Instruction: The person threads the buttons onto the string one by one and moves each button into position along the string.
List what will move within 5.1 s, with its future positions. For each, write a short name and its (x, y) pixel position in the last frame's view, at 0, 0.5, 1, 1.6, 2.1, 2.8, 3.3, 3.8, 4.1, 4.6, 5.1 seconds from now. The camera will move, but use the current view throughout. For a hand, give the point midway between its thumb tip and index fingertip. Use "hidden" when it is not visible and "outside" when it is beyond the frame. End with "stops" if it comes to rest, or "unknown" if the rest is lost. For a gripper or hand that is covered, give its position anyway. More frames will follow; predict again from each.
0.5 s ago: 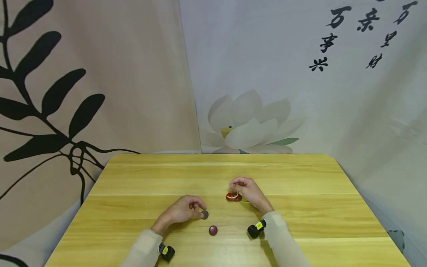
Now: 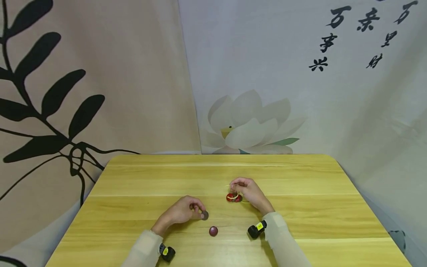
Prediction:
gray-brown button: (205, 215) (204, 215) (204, 214) (203, 205) (202, 198) (202, 189) (203, 184) (207, 181) (208, 181) (211, 180) (213, 181)
left hand: (201, 214) (200, 214) (199, 212) (198, 203) (196, 196) (195, 189) (197, 184) (200, 181) (202, 180) (205, 180) (207, 180)
right hand: (227, 186) (227, 186) (227, 186) (227, 185) (225, 183) (222, 180) (220, 181) (219, 181) (218, 181) (217, 182) (215, 184)

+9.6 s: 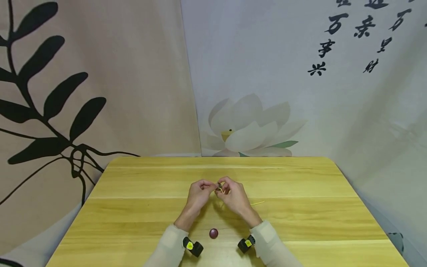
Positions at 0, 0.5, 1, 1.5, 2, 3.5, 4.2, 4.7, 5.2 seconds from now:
left hand: (212, 185) (209, 186) (211, 187) (211, 188) (211, 188) (207, 187) (205, 187) stops

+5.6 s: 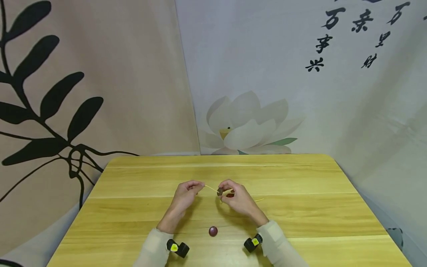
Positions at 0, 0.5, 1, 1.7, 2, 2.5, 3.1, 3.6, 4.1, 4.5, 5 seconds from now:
gray-brown button: (220, 191) (220, 192) (220, 194) (221, 194) (222, 195) (223, 195) stops
right hand: (215, 193) (215, 193) (215, 194) (217, 197) (217, 197) (218, 197) stops

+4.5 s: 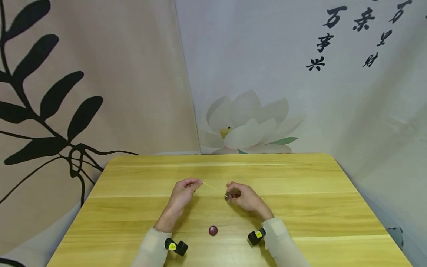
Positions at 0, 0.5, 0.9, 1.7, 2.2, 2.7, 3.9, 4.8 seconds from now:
yellow string with red buttons: (232, 196) (231, 196) (215, 189) (219, 191) (216, 188) (227, 197) (231, 196) (232, 196)
left hand: (197, 182) (199, 183) (202, 184) (205, 184) (205, 183) (206, 183) (210, 215) (211, 226)
right hand: (224, 197) (221, 195) (215, 189) (207, 192) (209, 190) (211, 186) (220, 182) (223, 185)

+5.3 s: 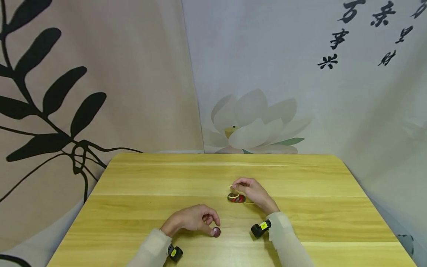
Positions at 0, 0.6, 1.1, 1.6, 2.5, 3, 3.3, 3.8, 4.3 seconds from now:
dark purple button: (216, 232) (217, 233) (216, 232) (217, 230) (218, 226) (217, 215) (215, 208) (212, 197) (212, 191)
left hand: (213, 230) (213, 232) (212, 230) (213, 227) (214, 222) (212, 213) (210, 206) (207, 196) (207, 190)

